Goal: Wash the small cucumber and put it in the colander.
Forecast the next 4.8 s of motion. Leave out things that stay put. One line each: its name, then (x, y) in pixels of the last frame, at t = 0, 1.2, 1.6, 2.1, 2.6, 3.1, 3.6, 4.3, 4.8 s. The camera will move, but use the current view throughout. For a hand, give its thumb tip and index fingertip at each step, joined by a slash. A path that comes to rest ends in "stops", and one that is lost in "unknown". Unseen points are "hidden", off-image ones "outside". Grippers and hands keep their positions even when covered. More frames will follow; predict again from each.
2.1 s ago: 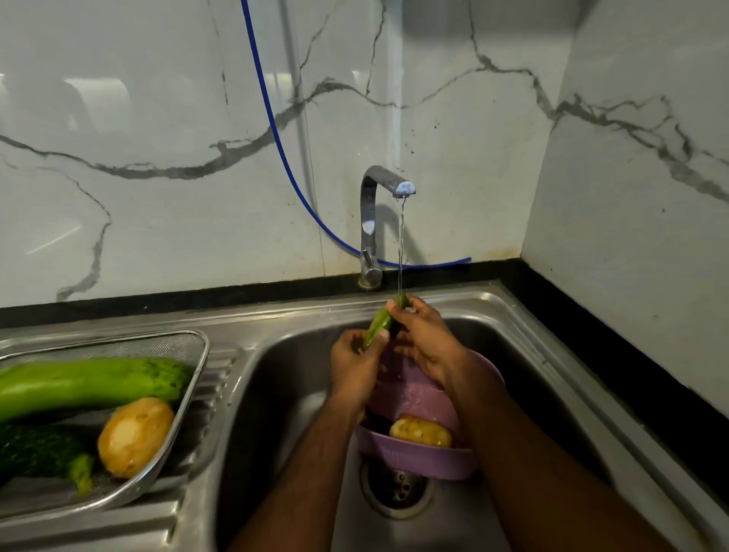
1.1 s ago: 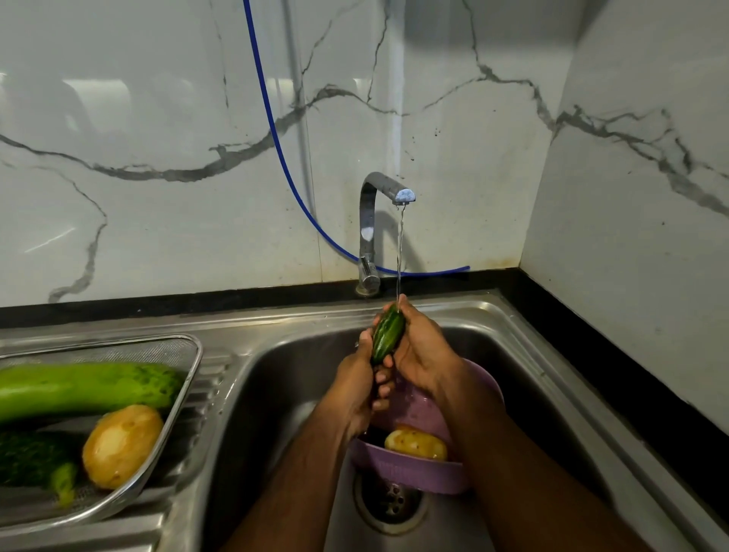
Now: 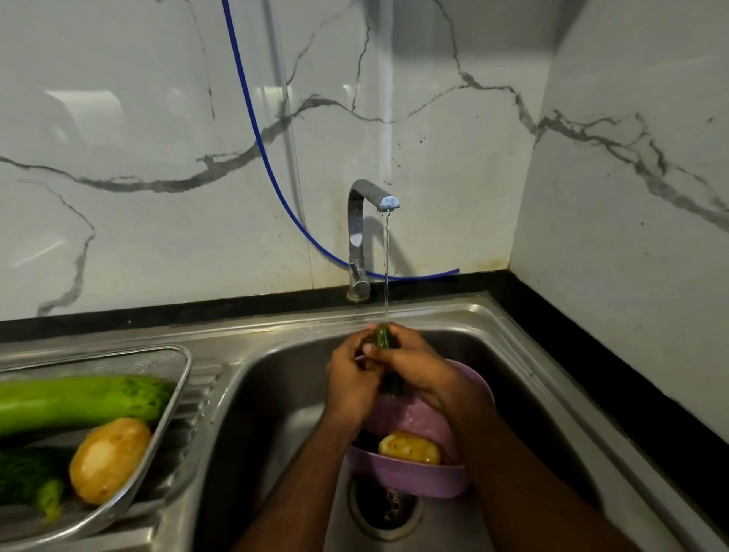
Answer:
small green cucumber: (387, 353) (372, 337) (380, 341) (372, 340) (377, 343) (382, 337) (378, 346) (382, 334) (384, 333)
left hand: (384, 358)/(381, 331) (356, 333)/(379, 363) (372, 355)/(389, 369) (356, 349)/(380, 372) (356, 341)/(380, 369) (368, 340)/(386, 357) (354, 345)/(346, 339) (374, 348)/(390, 357) (393, 365)/(390, 368)
right hand: (365, 345)/(362, 335) (375, 303)/(371, 311) (390, 307)/(372, 317) (386, 304)/(367, 315) (388, 292)/(374, 314) (400, 294)/(375, 311) (382, 336)/(385, 339) (375, 328)/(381, 298) (384, 291)/(365, 319)

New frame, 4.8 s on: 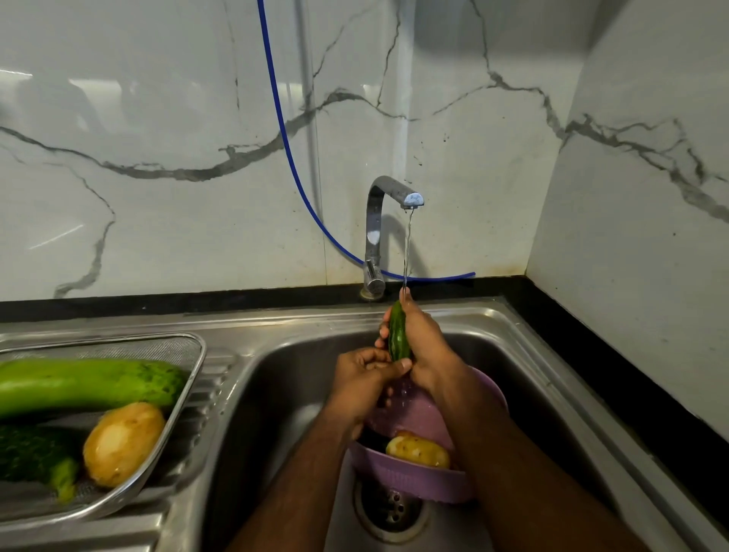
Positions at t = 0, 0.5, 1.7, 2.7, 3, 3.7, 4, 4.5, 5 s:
small green cucumber: (399, 332) (394, 325) (387, 334) (397, 351) (393, 341) (384, 334) (393, 342) (399, 339) (402, 334)
left hand: (407, 366)/(404, 368) (385, 339)/(396, 361) (371, 333)/(397, 361) (381, 340)/(383, 332) (393, 353)/(388, 341) (373, 354)/(388, 350) (372, 348)/(390, 351) (384, 334)/(404, 361) (377, 352)/(396, 349)
right hand: (400, 290)/(380, 317) (385, 305)/(390, 306) (393, 308)/(385, 297) (394, 352)/(380, 328) (388, 325)/(382, 324) (395, 296)/(371, 314) (399, 302)/(390, 319) (408, 294)/(393, 311) (416, 315)/(411, 316)

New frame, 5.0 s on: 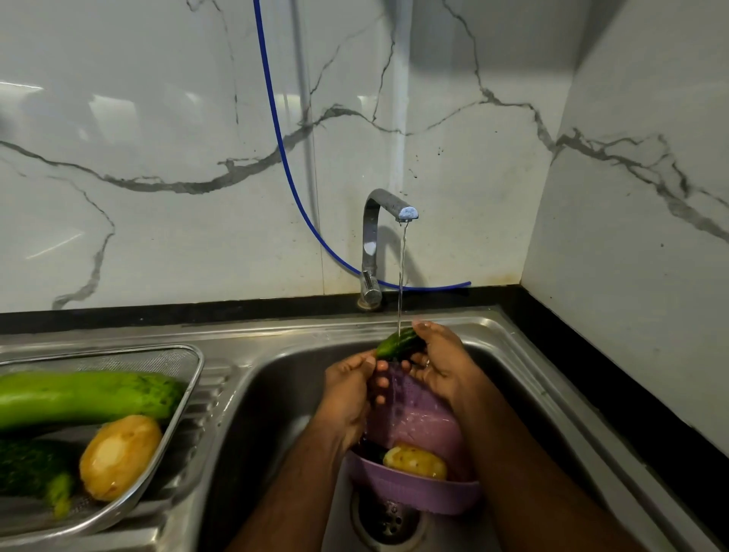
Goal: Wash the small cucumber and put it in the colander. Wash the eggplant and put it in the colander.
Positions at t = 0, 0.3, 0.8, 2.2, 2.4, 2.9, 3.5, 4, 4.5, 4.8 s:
small green cucumber: (399, 344) (400, 348) (396, 351) (165, 351) (169, 351) (156, 356) stops
slender purple eggplant: hidden hidden hidden hidden hidden (358, 443) (358, 443) (367, 420) (390, 375) (400, 370)
left hand: (374, 362)/(393, 359) (394, 358)/(397, 338) (368, 375)/(372, 353) (57, 386)/(53, 400) (73, 379)/(68, 394) (222, 323)/(227, 336) (366, 383)/(374, 391) (359, 368)/(365, 372) (382, 374)/(385, 374) (389, 379)/(405, 382)
right hand: (413, 325)/(408, 327) (408, 346)/(392, 351) (384, 352)/(384, 349) (138, 358)/(156, 343) (137, 362)/(163, 332) (266, 335)/(264, 338) (410, 397)/(406, 400) (355, 433)/(350, 429) (393, 350)/(385, 343) (406, 333)/(390, 337)

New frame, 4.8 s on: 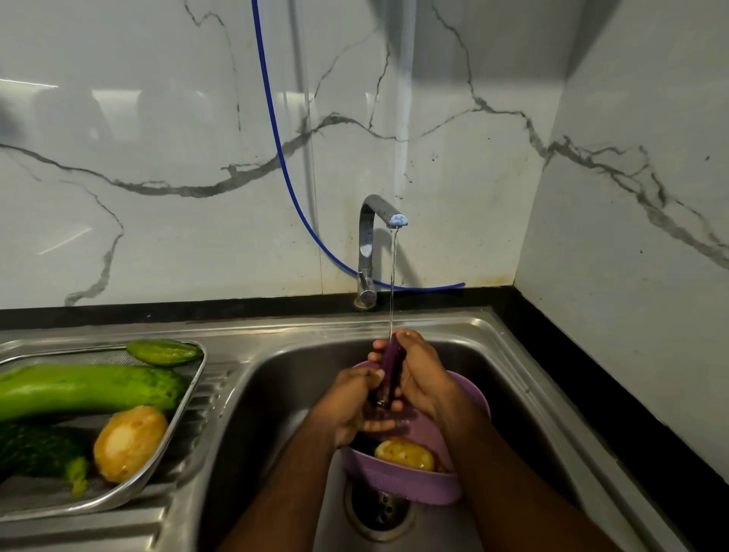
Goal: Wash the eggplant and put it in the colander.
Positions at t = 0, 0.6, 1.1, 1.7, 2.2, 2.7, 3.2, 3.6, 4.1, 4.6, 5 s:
slender purple eggplant: (391, 366) (385, 361) (384, 344) (381, 353) (379, 357) (389, 357) (398, 336) (393, 364) (383, 361) (385, 362) (387, 354)
left hand: (381, 375)/(397, 378) (380, 367)/(393, 367) (369, 343)/(384, 347) (386, 362)/(383, 340) (391, 354)/(382, 341) (388, 369)/(385, 370) (377, 351)/(391, 352) (373, 347)/(386, 349) (386, 369)/(371, 358) (394, 379)/(386, 353) (392, 366)/(384, 346)
right hand: (399, 332)/(384, 336) (393, 326)/(389, 320) (399, 330)/(401, 334) (394, 345)/(374, 340) (381, 334)/(365, 336) (394, 329)/(384, 331) (390, 325)/(384, 339) (389, 367)/(399, 359) (370, 345)/(367, 339) (378, 325)/(365, 342) (391, 312)/(375, 335)

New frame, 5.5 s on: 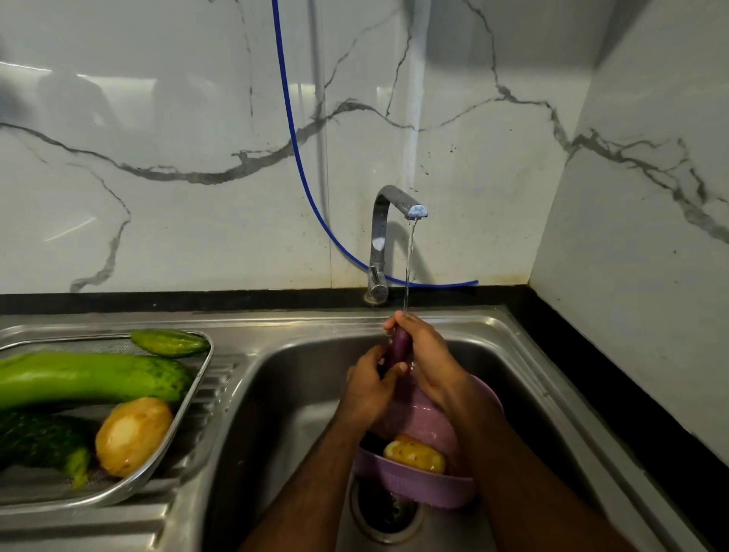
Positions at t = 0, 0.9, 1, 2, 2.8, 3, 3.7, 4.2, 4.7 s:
slender purple eggplant: (398, 349) (400, 339) (401, 344) (397, 352) (384, 348) (394, 349) (416, 339) (393, 339) (390, 347)
left hand: (409, 361)/(402, 350) (394, 363)/(394, 354) (395, 363)/(396, 354) (399, 363)/(398, 343) (400, 372)/(383, 359) (401, 372)/(401, 357) (394, 357)/(399, 358) (393, 368)/(401, 369) (393, 374)/(406, 370)
right hand: (396, 314)/(384, 325) (391, 352)/(400, 316) (398, 336)/(403, 320) (402, 343)/(388, 347) (388, 345)/(386, 345) (392, 352)/(386, 346) (404, 328)/(400, 336) (390, 359)/(385, 343) (401, 337)/(387, 347)

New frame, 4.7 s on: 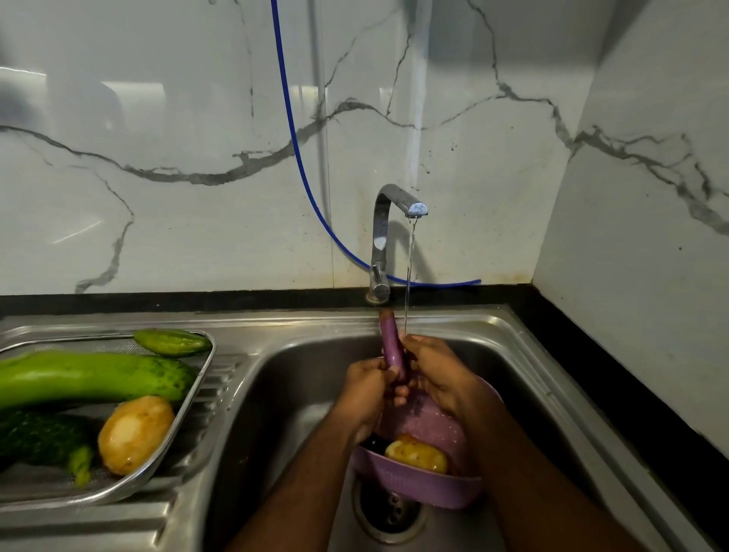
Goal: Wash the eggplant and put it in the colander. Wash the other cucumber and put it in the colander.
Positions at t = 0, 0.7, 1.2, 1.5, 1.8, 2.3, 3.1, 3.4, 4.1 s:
slender purple eggplant: (392, 346) (389, 354) (404, 356) (401, 360) (371, 366) (271, 335) (26, 418) (65, 405) (65, 405)
left hand: (395, 374)/(408, 369) (398, 379)/(415, 373) (386, 388)/(388, 398) (383, 379)/(387, 392) (336, 381)/(343, 393) (151, 334)/(146, 352) outside (33, 375)/(24, 393) (371, 376)/(373, 389)
right hand: (403, 336)/(389, 346) (397, 367)/(387, 343) (399, 367)/(400, 342) (391, 369)/(394, 351) (378, 374)/(372, 356) (295, 343)/(305, 317) (53, 418)/(96, 383) (128, 378)/(155, 353) (402, 409)/(400, 413)

